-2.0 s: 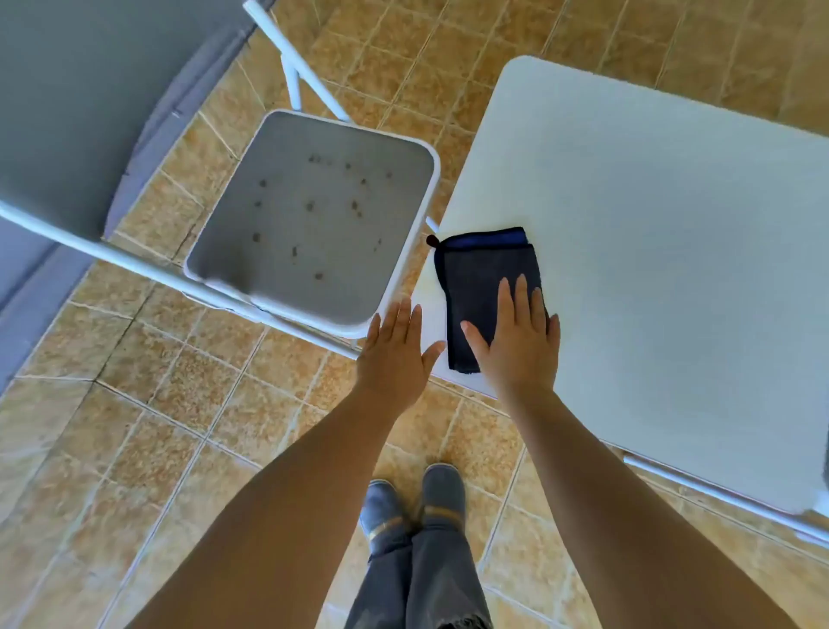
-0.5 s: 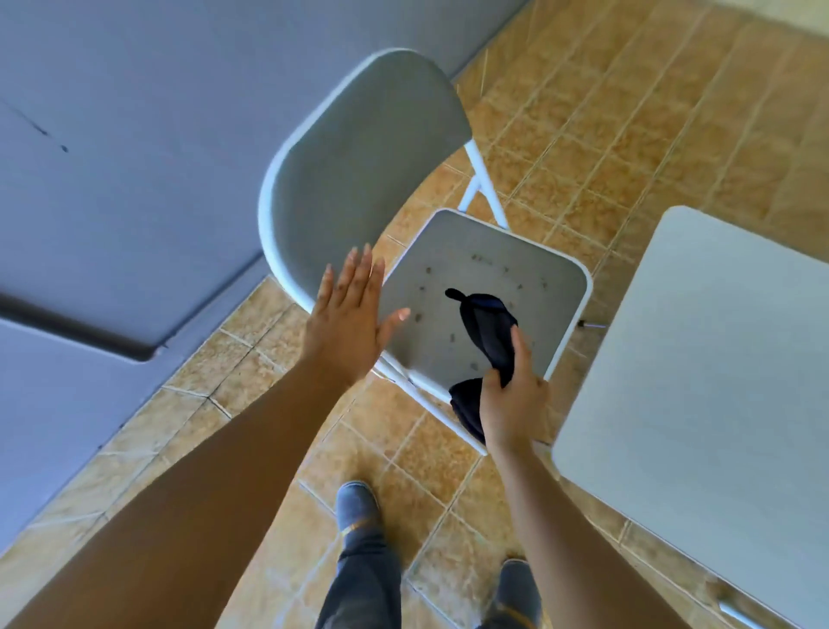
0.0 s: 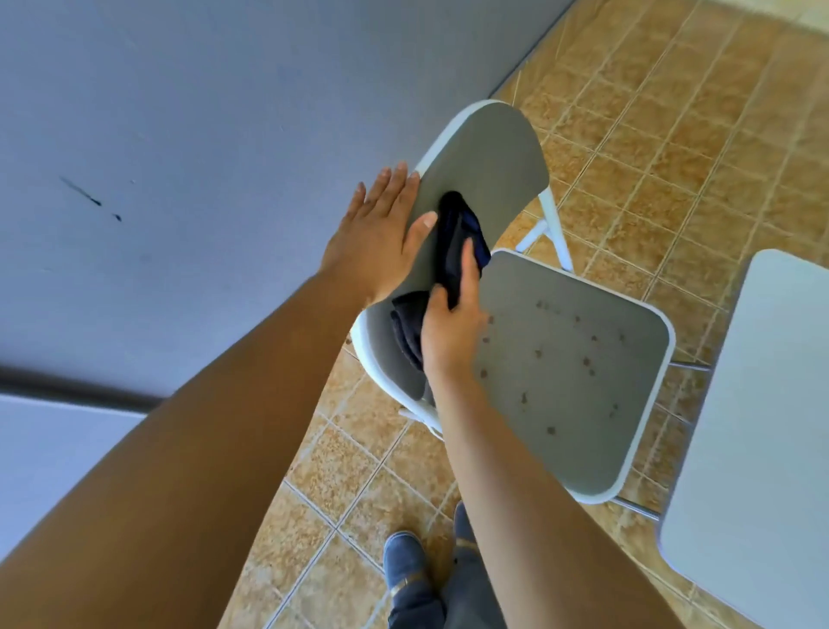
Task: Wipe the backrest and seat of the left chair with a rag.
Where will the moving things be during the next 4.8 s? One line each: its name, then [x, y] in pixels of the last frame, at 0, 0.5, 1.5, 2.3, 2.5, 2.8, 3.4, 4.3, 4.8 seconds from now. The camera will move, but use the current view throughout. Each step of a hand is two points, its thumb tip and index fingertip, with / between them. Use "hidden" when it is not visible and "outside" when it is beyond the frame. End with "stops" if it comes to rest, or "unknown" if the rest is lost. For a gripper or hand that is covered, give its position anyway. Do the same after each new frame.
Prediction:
dark gray and blue rag: [443, 272] [454, 243] [476, 192] [509, 196] [485, 175] [520, 200] [483, 193] [430, 339] [435, 324]
left hand: [423, 216]/[408, 171] [424, 198]/[414, 160] [449, 169]/[438, 129] [452, 175]/[435, 128] [453, 172]/[434, 131] [454, 173]/[435, 133] [421, 218]/[408, 175] [404, 248]/[389, 198] [413, 213]/[408, 173]
right hand: [444, 289]/[468, 240] [444, 246]/[460, 221] [462, 210]/[480, 182] [500, 192]/[516, 175] [475, 197]/[492, 169] [516, 191]/[530, 177] [475, 193]/[492, 167] [425, 341]/[442, 312] [427, 330]/[447, 299]

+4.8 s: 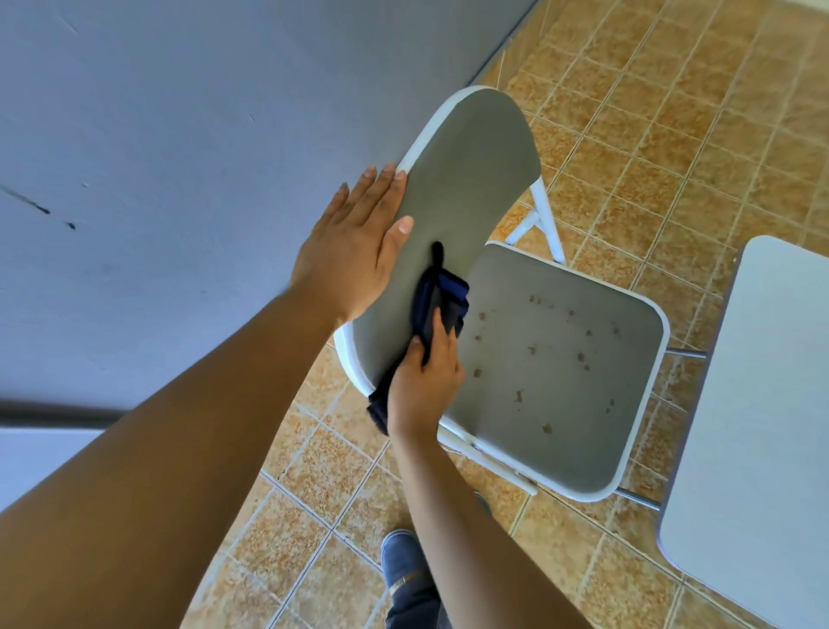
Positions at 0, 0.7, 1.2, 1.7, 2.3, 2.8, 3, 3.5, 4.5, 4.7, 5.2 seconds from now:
dark gray and blue rag: [427, 331] [477, 225] [491, 203] [465, 256] [581, 423] [565, 421] [565, 424] [550, 423] [580, 372] [580, 408] [587, 391]
left hand: [400, 217]/[393, 171] [430, 188]/[419, 141] [430, 185]/[416, 138] [434, 215]/[408, 166] [496, 440]/[460, 401] [541, 451]/[500, 420] [538, 452]/[496, 426] [531, 457]/[494, 423] [534, 447]/[497, 417] [543, 424]/[507, 394] [553, 416]/[514, 382]
right hand: [419, 338]/[438, 304] [470, 218]/[488, 191] [488, 202]/[502, 177] [462, 269]/[466, 238] [576, 436]/[569, 405] [558, 441]/[549, 410] [555, 438]/[549, 411] [551, 433]/[539, 408] [567, 388]/[557, 364] [583, 417]/[568, 391] [585, 409]/[568, 383]

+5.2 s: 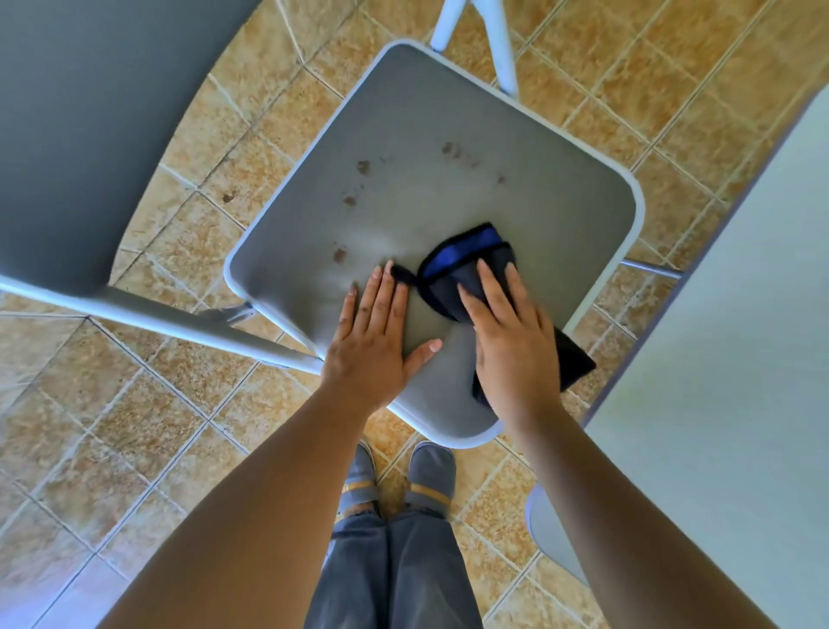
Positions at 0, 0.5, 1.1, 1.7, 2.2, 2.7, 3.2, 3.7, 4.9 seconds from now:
dark gray and blue rag: [492, 303] [515, 199] [468, 170] [448, 234] [477, 193] [432, 201] [374, 243] [392, 288] [457, 224]
left hand: [433, 333]/[393, 277] [432, 333]/[394, 279] [430, 333]/[395, 276] [393, 365]/[350, 315] [393, 364]/[354, 307] [392, 368]/[353, 298] [390, 378]/[351, 319] [384, 398]/[344, 334] [379, 271]/[344, 212]
right hand: [485, 328]/[469, 288] [496, 225]/[489, 185] [455, 196]/[442, 156] [435, 262]/[422, 221] [463, 201]/[466, 164] [433, 207]/[417, 172] [378, 258]/[345, 234] [405, 303]/[376, 272] [457, 242]/[439, 202]

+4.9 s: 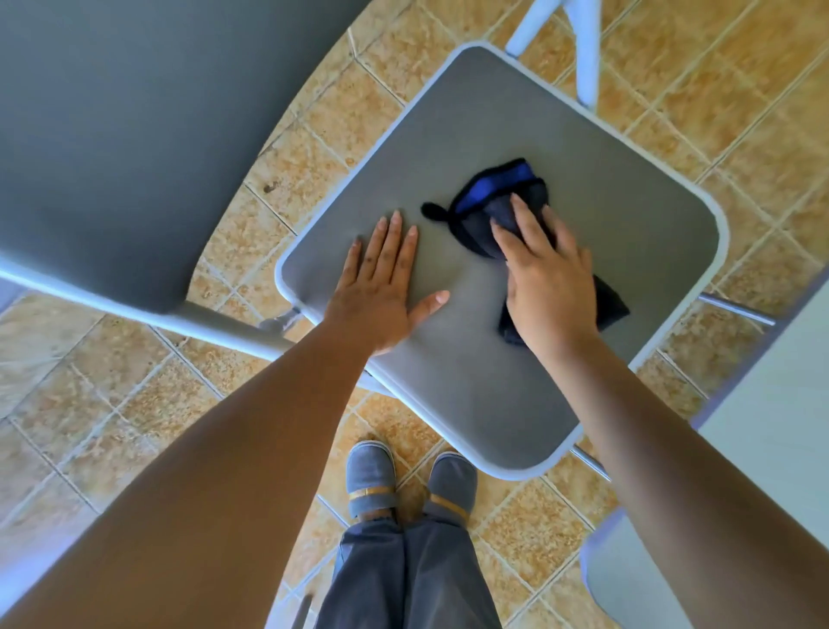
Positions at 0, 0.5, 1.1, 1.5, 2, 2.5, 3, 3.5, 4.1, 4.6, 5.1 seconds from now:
dark gray and blue rag: [527, 246] [488, 161] [450, 132] [524, 130] [591, 216] [458, 356] [452, 387] [571, 351] [604, 308] [635, 297] [603, 250]
left hand: [443, 291]/[408, 224] [440, 290]/[410, 224] [411, 252]/[354, 198] [412, 253]/[354, 199] [396, 244]/[358, 200] [384, 245]/[380, 217] [394, 267]/[380, 243] [398, 280]/[379, 243] [425, 290]/[397, 237] [453, 291]/[432, 247] [445, 291]/[427, 245]
right hand: [525, 265]/[509, 222] [474, 183]/[461, 143] [438, 145]/[425, 98] [514, 147]/[512, 102] [577, 231]/[581, 190] [451, 382]/[434, 336] [440, 418]/[427, 368] [552, 372]/[561, 320] [585, 326]/[595, 276] [621, 304]/[623, 262] [593, 271]/[588, 223]

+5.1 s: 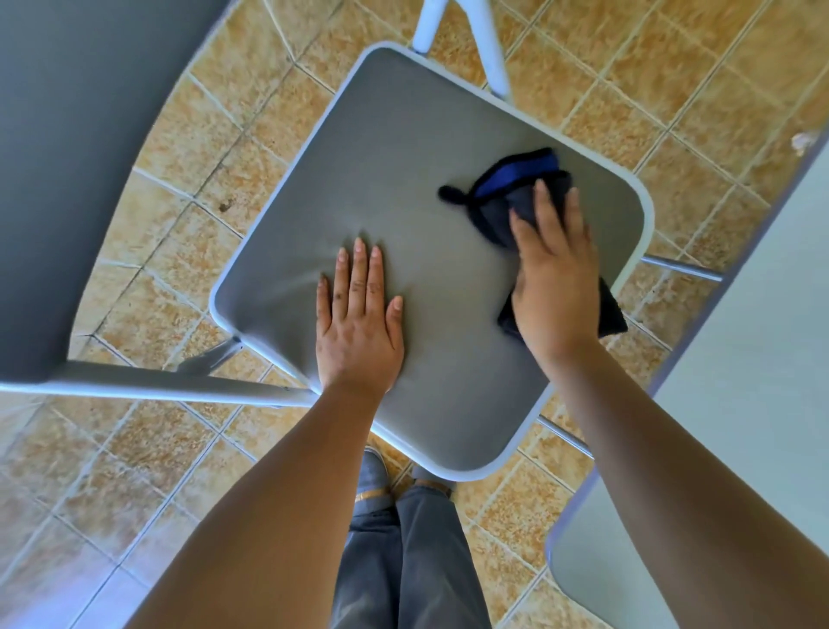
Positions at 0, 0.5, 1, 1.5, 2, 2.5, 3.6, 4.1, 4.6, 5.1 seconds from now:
dark gray and blue rag: [540, 236] [465, 262] [498, 213] [520, 230] [481, 246] [402, 231] [384, 279] [500, 265] [546, 279] [579, 267]
left hand: [387, 297]/[364, 252] [386, 297]/[363, 252] [369, 287]/[347, 243] [343, 279]/[314, 230] [312, 267]/[268, 224] [311, 266]/[269, 227] [298, 265]/[269, 236] [308, 270]/[272, 237] [339, 274]/[298, 231] [399, 289]/[365, 238]
right hand: [533, 259]/[522, 211] [466, 291]/[447, 246] [483, 237]/[481, 182] [500, 246]/[499, 200] [473, 264]/[466, 220] [410, 254]/[388, 210] [372, 299]/[361, 264] [470, 289]/[470, 237] [532, 305]/[531, 251] [569, 280]/[569, 233]

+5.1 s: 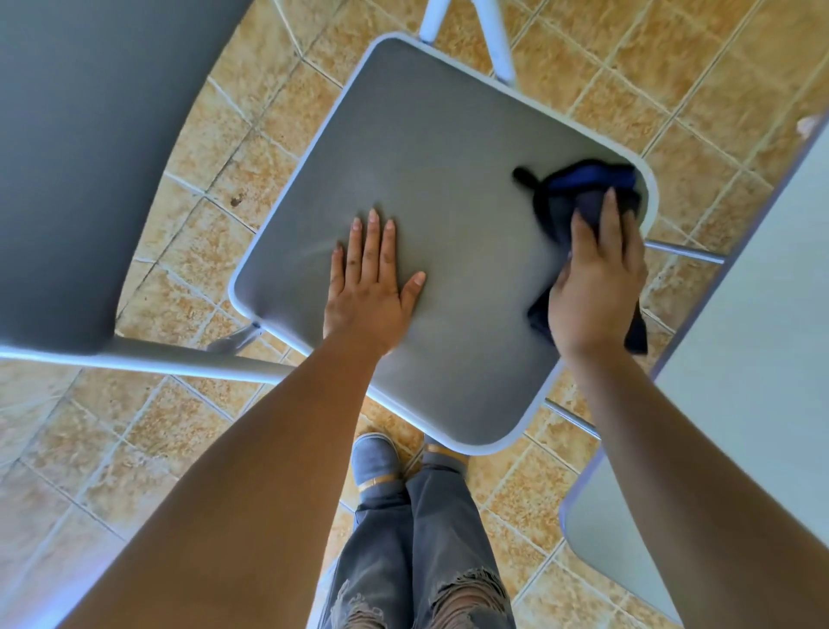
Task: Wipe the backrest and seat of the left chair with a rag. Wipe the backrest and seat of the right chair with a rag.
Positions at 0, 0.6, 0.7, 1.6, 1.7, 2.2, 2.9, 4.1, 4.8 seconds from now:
dark gray and blue rag: [589, 246] [499, 303] [479, 341] outside outside hidden outside outside outside
left hand: [414, 272]/[381, 223] [385, 252]/[379, 218] [385, 258]/[377, 228] outside unknown
right hand: [579, 259]/[579, 214] [486, 334]/[475, 287] [470, 371]/[459, 324] outside outside unknown

